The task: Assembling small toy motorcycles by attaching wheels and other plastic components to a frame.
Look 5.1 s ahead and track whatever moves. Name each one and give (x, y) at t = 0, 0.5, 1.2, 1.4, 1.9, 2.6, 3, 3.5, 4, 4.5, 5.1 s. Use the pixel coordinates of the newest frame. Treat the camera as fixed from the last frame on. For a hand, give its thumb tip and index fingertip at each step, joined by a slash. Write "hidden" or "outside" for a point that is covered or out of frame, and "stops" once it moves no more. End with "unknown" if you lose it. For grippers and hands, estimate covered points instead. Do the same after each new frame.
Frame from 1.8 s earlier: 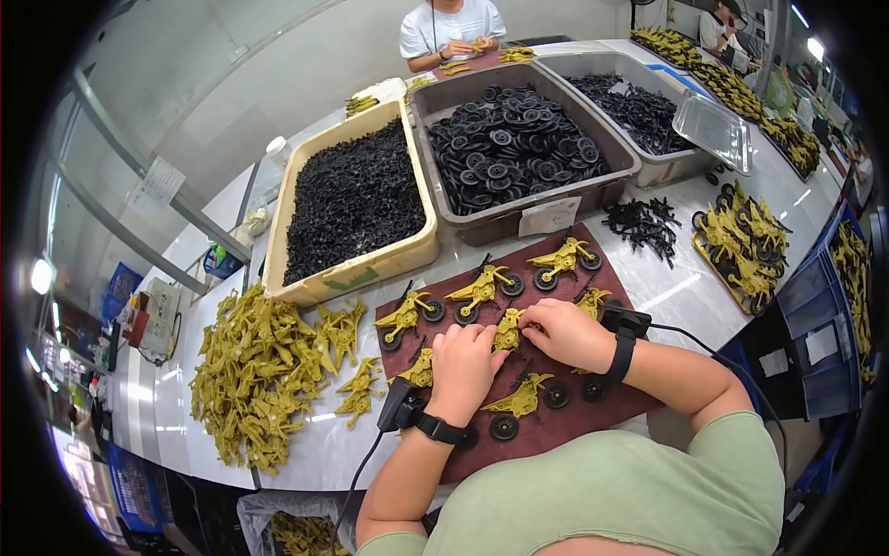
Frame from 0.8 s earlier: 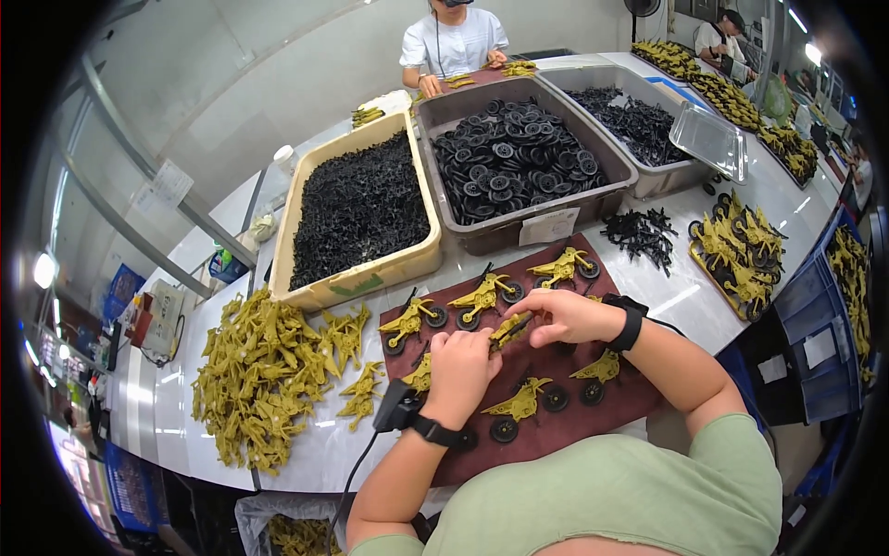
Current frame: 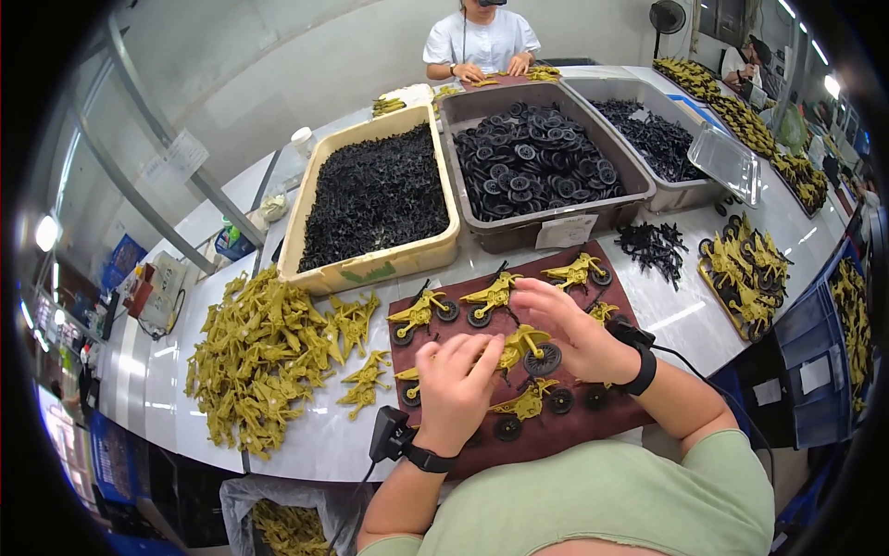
yellow toy motorcycle: (520, 349) (493, 348) (518, 328) stops
yellow toy motorcycle: (601, 311) (601, 311) (601, 311) (601, 311) (601, 311) (597, 317) (595, 318) (609, 311) (607, 293) (601, 321) (602, 310)
yellow motorcycle frame half: (358, 395) (358, 395) (363, 391) (364, 390) (413, 329) (596, 318) (596, 319) hidden hidden hidden hidden
small black plastic handlebar: hidden hidden hidden hidden hidden hidden hidden hidden hidden (580, 306) (614, 278)
left hand: (496, 369)/(499, 345) (500, 377)/(501, 346) (402, 374)/(390, 357) (372, 385)/(360, 365) (409, 359)/(399, 326) (585, 340)/(588, 315) (582, 344)/(584, 326) (593, 333)/(594, 308) (587, 318)/(589, 295) (577, 338)/(583, 319) (577, 330)/(582, 314)
right hand: (535, 343)/(518, 311) (521, 341)/(507, 320) (532, 315)/(536, 299) (522, 320)/(528, 306) (543, 299)/(540, 296) (591, 316)/(597, 300) (593, 320)/(601, 306) (611, 329)/(604, 293) (604, 307)/(601, 276) (591, 309)/(586, 303) (617, 288)/(614, 278)

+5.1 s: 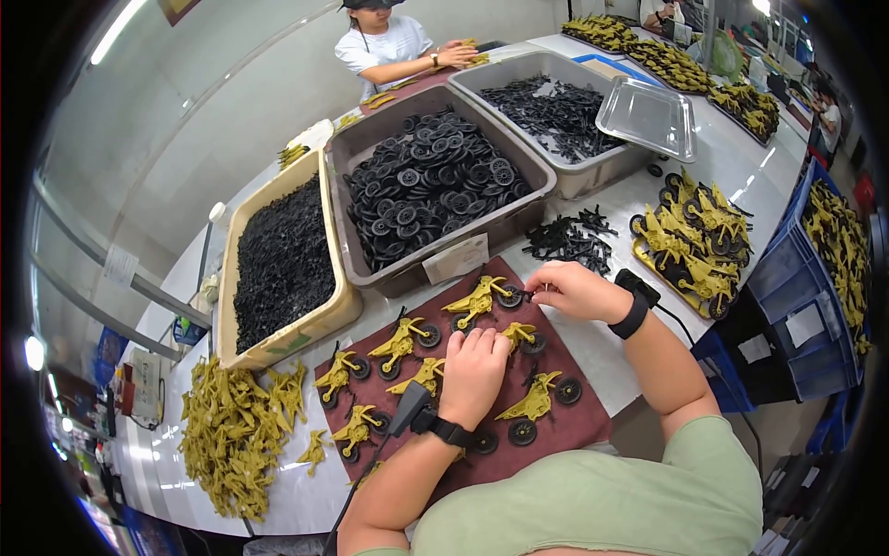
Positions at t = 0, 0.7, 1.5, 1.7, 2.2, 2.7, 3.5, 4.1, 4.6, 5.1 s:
yellow toy motorcycle: (515, 336) (514, 344) (525, 356) (526, 354) (526, 350) (531, 345) (522, 343) (518, 343) (503, 335) (496, 342)
small black plastic handlebar: (529, 293) (513, 314) (513, 337) (514, 334) (513, 330) (521, 333) (514, 330) hidden hidden hidden
left hand: (499, 358)/(500, 341) (515, 366)/(499, 343) (522, 380)/(513, 358) (523, 378)/(514, 356) (526, 374)/(513, 352) (530, 373)/(517, 348) (528, 362)/(508, 353) (505, 367)/(507, 339) (496, 365)/(493, 332) (490, 383)/(486, 349)
right hand: (534, 303)/(530, 293) (520, 320)/(518, 314) (525, 338)/(524, 340) (527, 336)/(526, 335) (525, 330)/(523, 330) (534, 329)/(527, 326) (537, 352)/(539, 344) (553, 338)/(522, 326) (555, 301)/(538, 283) (506, 383)/(516, 371)

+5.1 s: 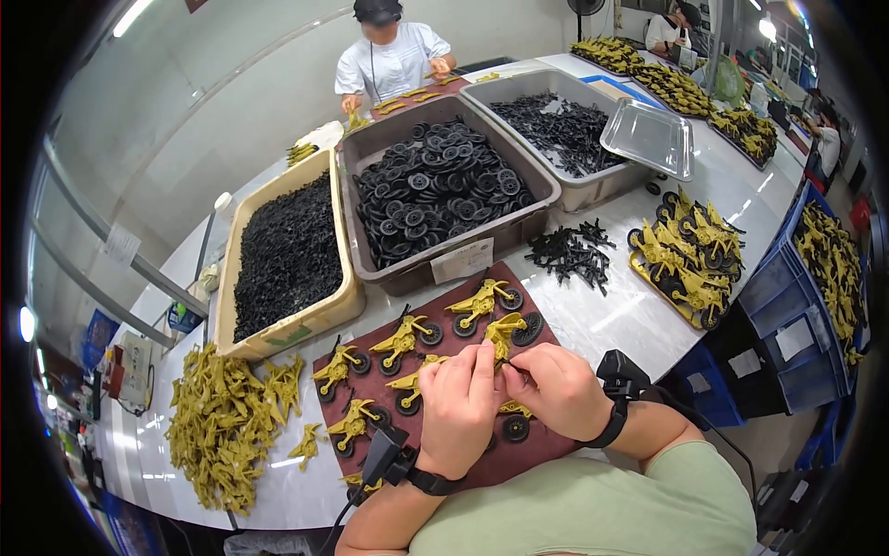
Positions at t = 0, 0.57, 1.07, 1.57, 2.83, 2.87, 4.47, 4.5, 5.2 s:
yellow toy motorcycle: (500, 338) (511, 357) (522, 399) (489, 378) (470, 396) (470, 397) (512, 336) stops
small black plastic handlebar: hidden hidden hidden (495, 348) (481, 359) (481, 360) hidden hidden hidden
left hand: (492, 379)/(491, 344) (502, 390)/(496, 362) (512, 424)/(504, 400) (469, 409)/(488, 398) (445, 401)/(445, 385) (446, 402)/(445, 386) (336, 463)/(333, 456) (321, 460)/(317, 452) (320, 476)/(302, 454)
right hand: (509, 378)/(519, 366) (515, 405)/(542, 371) (520, 421)/(516, 383) (511, 386)/(487, 358) (488, 369)/(475, 384) (488, 370)/(475, 384) (520, 387)/(509, 374) (512, 392)/(501, 379) (394, 461)/(397, 451)

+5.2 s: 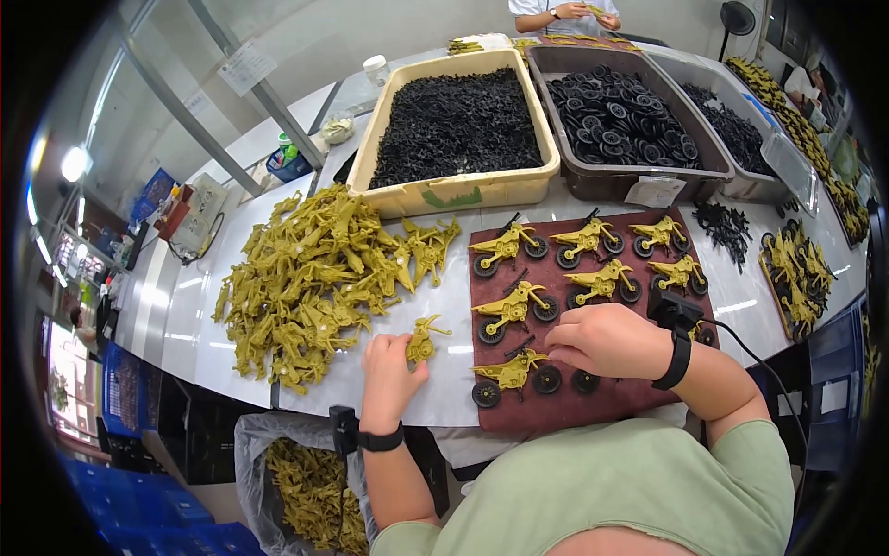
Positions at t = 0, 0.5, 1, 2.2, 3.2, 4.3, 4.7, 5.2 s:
yellow toy motorcycle: (511, 371) (519, 371) (515, 373) (504, 366) (508, 364) (507, 383) (514, 378) (538, 366)
yellow motorcycle frame half: (421, 342) (519, 370) (514, 373) hidden hidden hidden hidden hidden
yellow motorcycle frame half: hidden hidden hidden hidden hidden hidden (403, 262) (413, 248)
left hand: (420, 366)/(410, 336) (500, 395)/(505, 362) (503, 396)/(506, 368) (500, 379)/(496, 358) (507, 394)/(473, 347) (489, 385)/(480, 369) (408, 300)/(402, 293) (432, 271)/(414, 256)
right hand: (558, 358)/(558, 348) (557, 367)/(552, 347) (544, 380)/(533, 358) (524, 366)/(514, 357) (527, 371)/(522, 344) (521, 384)/(526, 367) (532, 376)/(546, 343) (600, 342)/(599, 328)

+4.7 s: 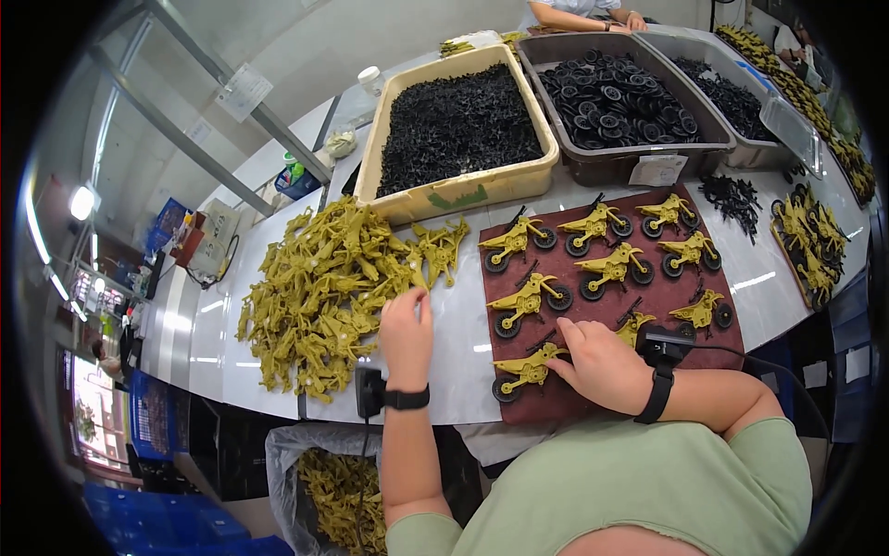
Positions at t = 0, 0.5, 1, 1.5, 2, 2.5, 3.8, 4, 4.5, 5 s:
yellow toy motorcycle: (631, 329) (631, 329) (653, 327) (646, 324) (641, 325) (655, 324) (632, 331) (626, 338) stops
yellow motorcycle frame half: (417, 264) (426, 249) (636, 336) (627, 334) (627, 334) hidden hidden hidden hidden hidden
left hand: (425, 301)/(419, 295) (447, 271)/(427, 257) (619, 369)/(622, 341) (610, 365)/(612, 338) (617, 369)/(620, 343) (620, 358)/(622, 333) (613, 357)/(590, 312) (609, 360)/(596, 330) (614, 368)/(601, 336) (549, 316)/(541, 291)
right hand: (551, 366)/(563, 332) (615, 326)/(613, 312) (673, 310)/(669, 303) (676, 316)/(670, 308) (647, 338)/(636, 321) (653, 350)/(644, 312) (638, 349)/(629, 317) (635, 352)/(630, 320) (634, 356)/(630, 326) (630, 341)/(628, 320)

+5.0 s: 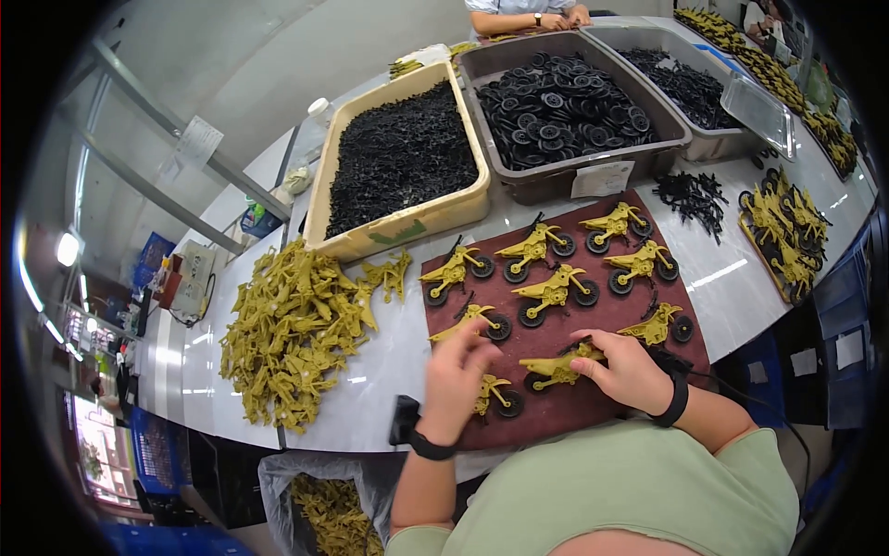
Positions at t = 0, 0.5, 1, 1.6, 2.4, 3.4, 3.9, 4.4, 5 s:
yellow toy motorcycle: (653, 327) (653, 327) (653, 327) (653, 327) (676, 317) (658, 319) (674, 314) (683, 313) (664, 324)
yellow motorcycle frame half: (375, 275) (452, 269) (557, 261) (650, 337) (665, 336) (666, 381) (667, 358) (675, 316) (658, 328)
left hand: (488, 347)/(478, 322) (374, 274)/(375, 272) (539, 284)/(544, 239) (627, 355)/(632, 317) (638, 353)/(642, 335) (649, 379)/(645, 370) (648, 375)/(654, 346) (648, 350)/(660, 305) (640, 360)/(643, 325)
right hand: (573, 367)/(573, 344) (571, 370)/(595, 351) (650, 299)/(635, 287) (662, 302)/(653, 297) (653, 310)/(652, 298) (667, 315)/(657, 311) (672, 309)/(666, 293) (679, 319)/(673, 298) (660, 333)/(665, 313)

